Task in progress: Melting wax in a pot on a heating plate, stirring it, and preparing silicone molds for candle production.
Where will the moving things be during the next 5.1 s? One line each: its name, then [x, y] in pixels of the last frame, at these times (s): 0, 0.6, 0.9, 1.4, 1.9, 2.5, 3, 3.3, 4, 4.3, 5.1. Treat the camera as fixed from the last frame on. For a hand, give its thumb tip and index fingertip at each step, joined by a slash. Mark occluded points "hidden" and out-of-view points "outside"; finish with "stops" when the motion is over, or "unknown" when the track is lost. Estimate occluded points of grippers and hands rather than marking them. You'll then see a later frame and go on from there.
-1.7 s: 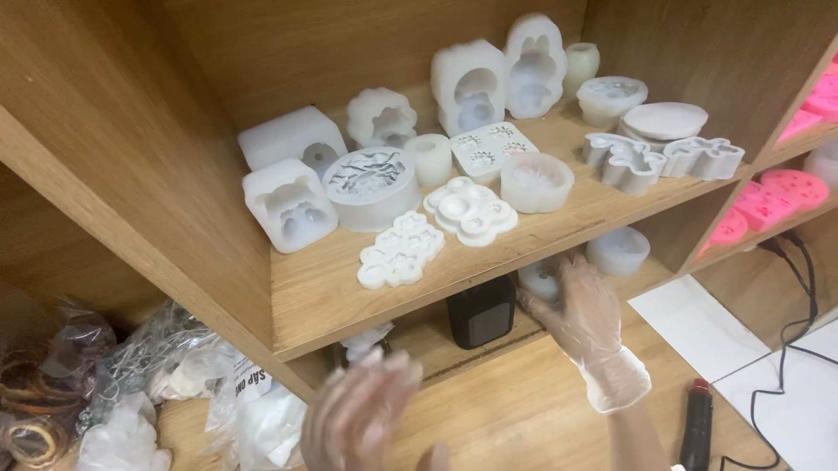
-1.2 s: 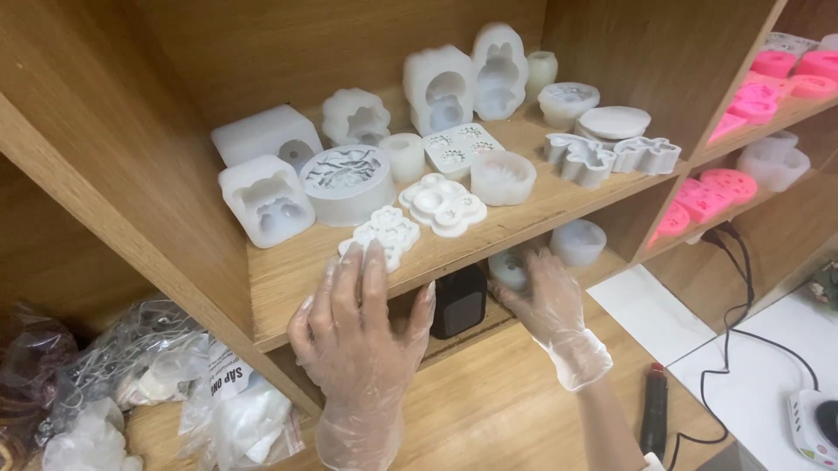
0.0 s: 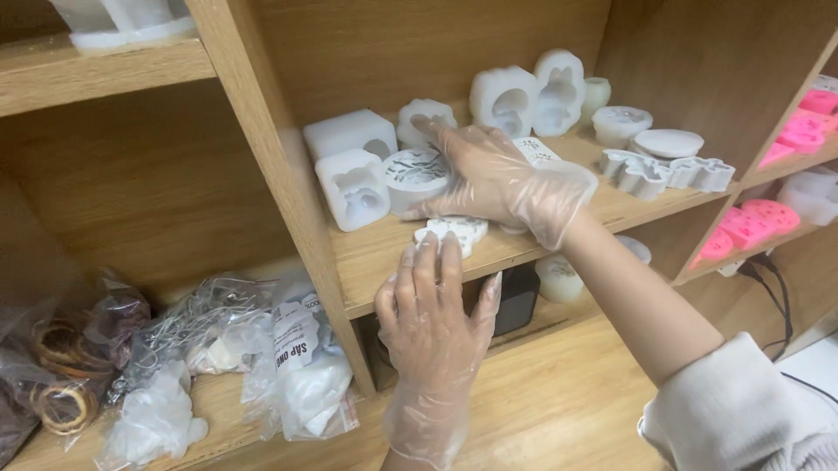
round grey rose silicone mold: [418, 181] [449, 113] [455, 106] [452, 100] [450, 108] [674, 307] outside hidden hidden outside outside
left hand: [494, 280]/[448, 238] [493, 280]/[450, 236] [489, 275]/[449, 233] [485, 272]/[448, 230] [489, 279]/[451, 236] [516, 279]/[466, 230] outside outside unknown
right hand: [408, 225]/[423, 123] [413, 168]/[483, 28] [423, 155]/[511, 36] [427, 146]/[501, 38] [419, 155]/[503, 33] [672, 352]/outside unknown

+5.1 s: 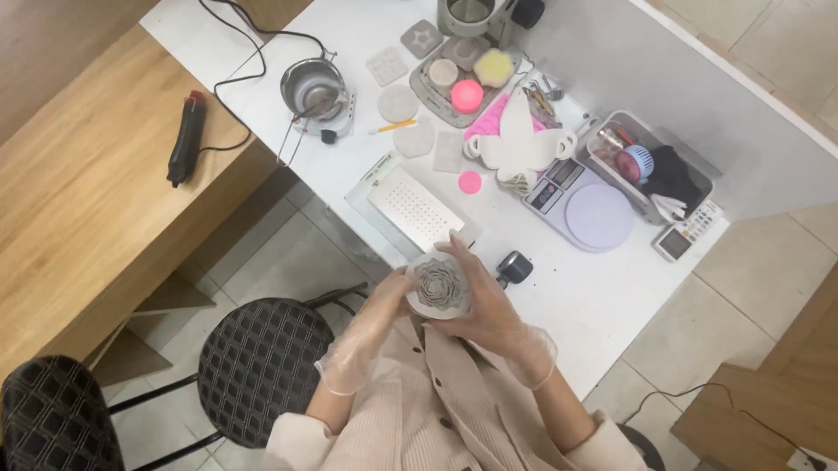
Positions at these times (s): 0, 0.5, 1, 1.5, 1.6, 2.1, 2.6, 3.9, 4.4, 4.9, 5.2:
round grey rose silicone mold: [439, 285] [420, 236] [430, 226] [440, 217] stops
small steel melting pot with handle: [313, 89] [313, 89] [313, 89] [313, 89] [313, 89] [280, 67] [295, 57] [276, 35] [275, 32] [278, 38] [280, 40]
thin gold stirring spoon: [312, 109] [312, 109] [312, 109] [304, 88] [306, 91] [295, 60] [302, 47] [318, 49] [306, 37] [293, 43] [291, 49]
left hand: [415, 285]/[418, 274] [358, 177]/[357, 171] [244, 87]/[261, 113] [199, 113]/[222, 142] [195, 119]/[220, 148] [277, 116]/[285, 131] [286, 107]/[291, 121] [270, 81]/[258, 98] [270, 80]/[257, 95] [272, 84]/[262, 100] [273, 85]/[263, 101]
right hand: [429, 331]/[456, 236] [390, 236]/[428, 165] [363, 161]/[374, 124] [276, 117]/[277, 98] [275, 114]/[280, 104] [287, 48]/[288, 48] [283, 20]/[286, 34] [322, 30]/[316, 37] [295, 31]/[296, 30] [271, 43]/[268, 24] [268, 46]/[265, 30]

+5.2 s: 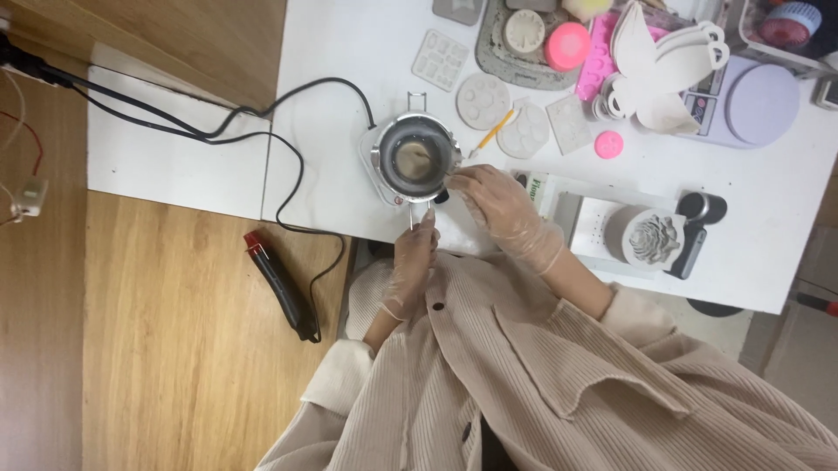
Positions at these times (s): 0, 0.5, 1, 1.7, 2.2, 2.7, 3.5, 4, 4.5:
thin gold stirring spoon: [453, 167] [490, 157] [480, 152] [459, 155] [455, 155] [458, 155] [516, 151] [510, 151] [509, 153]
right hand: [460, 195]/[452, 180] [542, 148]/[520, 154] [504, 161]/[500, 162] [470, 174]/[464, 162] [465, 180]/[459, 164] [455, 181]/[452, 166] [548, 141]/[526, 149] stops

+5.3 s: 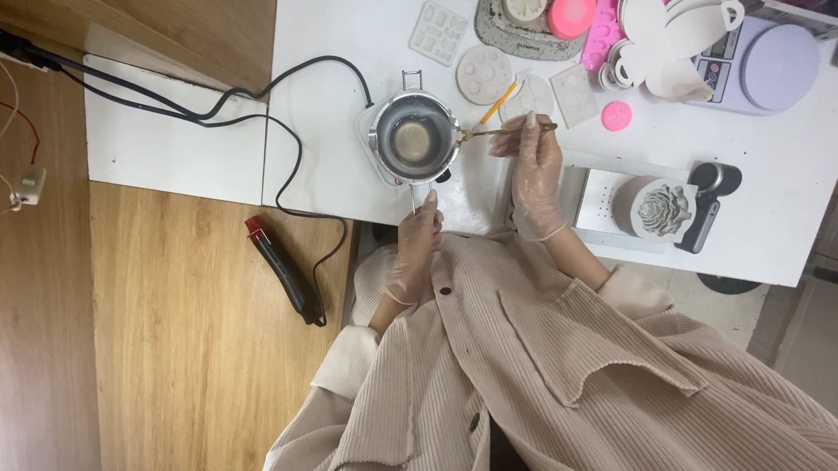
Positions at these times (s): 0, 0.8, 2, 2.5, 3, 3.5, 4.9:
thin gold stirring spoon: [500, 131] [484, 129] [452, 134] [429, 115] [408, 104] hidden [420, 108]
left hand: [433, 194]/[435, 222] [433, 192]/[436, 221] [431, 190]/[438, 219] [434, 191]/[439, 220] [439, 190]/[446, 220] [440, 186]/[450, 215] [439, 184]/[451, 212]
right hand: [534, 116]/[509, 128] [502, 117]/[490, 123] [460, 127]/[460, 124] [422, 120]/[442, 116] [405, 110]/[429, 108] [398, 114]/[420, 106] [412, 93]/[428, 92]

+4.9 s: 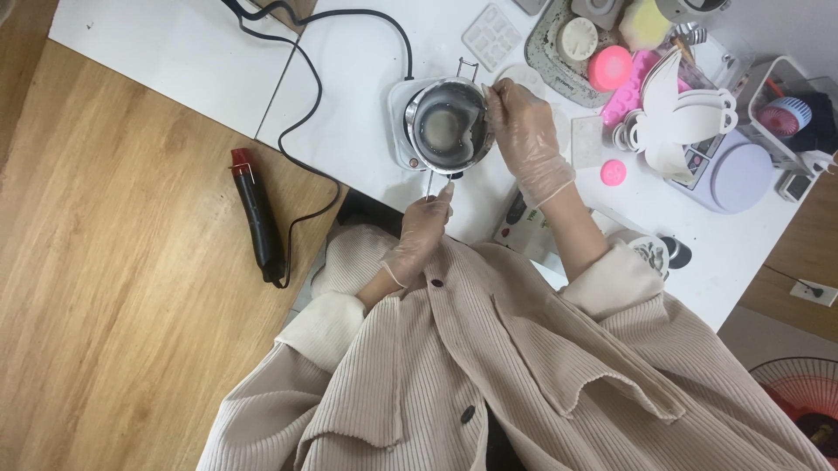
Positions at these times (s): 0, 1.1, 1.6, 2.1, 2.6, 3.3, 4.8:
small steel melting pot with handle: [449, 126] [442, 130] [439, 133] [438, 133] [440, 134] [442, 137] [435, 136]
left hand: [450, 185]/[448, 215] [446, 191]/[442, 220] [443, 192]/[440, 223] [443, 193]/[439, 222] [443, 193]/[439, 222] [443, 195]/[437, 224] [436, 195]/[431, 222]
right hand: [486, 91]/[496, 98] [483, 100]/[484, 102] [487, 114]/[485, 112] [488, 118]/[481, 115] [493, 116]/[485, 114] [491, 113]/[480, 111] [473, 107]/[460, 109]

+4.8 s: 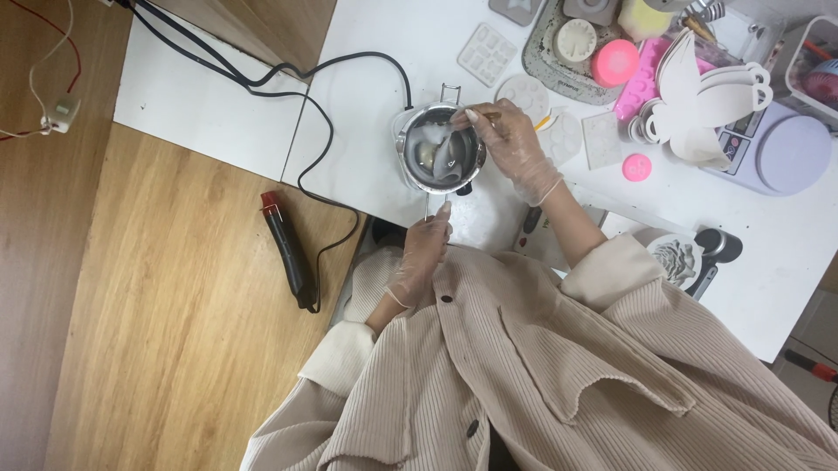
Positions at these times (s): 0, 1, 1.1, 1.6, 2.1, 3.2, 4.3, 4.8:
small steel melting pot with handle: [440, 148] [439, 141] [441, 140] [441, 141] [441, 136] [450, 140] [456, 150] [457, 162]
left hand: [449, 204]/[447, 231] [398, 171]/[391, 202] [399, 170]/[390, 199] [398, 161]/[381, 194] [399, 157]/[381, 188] [405, 148]/[382, 177] [415, 124]/[380, 121] [425, 128]/[391, 105]
right hand: [466, 116]/[455, 120] [472, 117]/[467, 107] [472, 115]/[469, 107] [480, 104]/[473, 104] [487, 121]/[496, 119] [487, 119]/[489, 114] [489, 125]/[486, 117] [489, 135]/[484, 129]

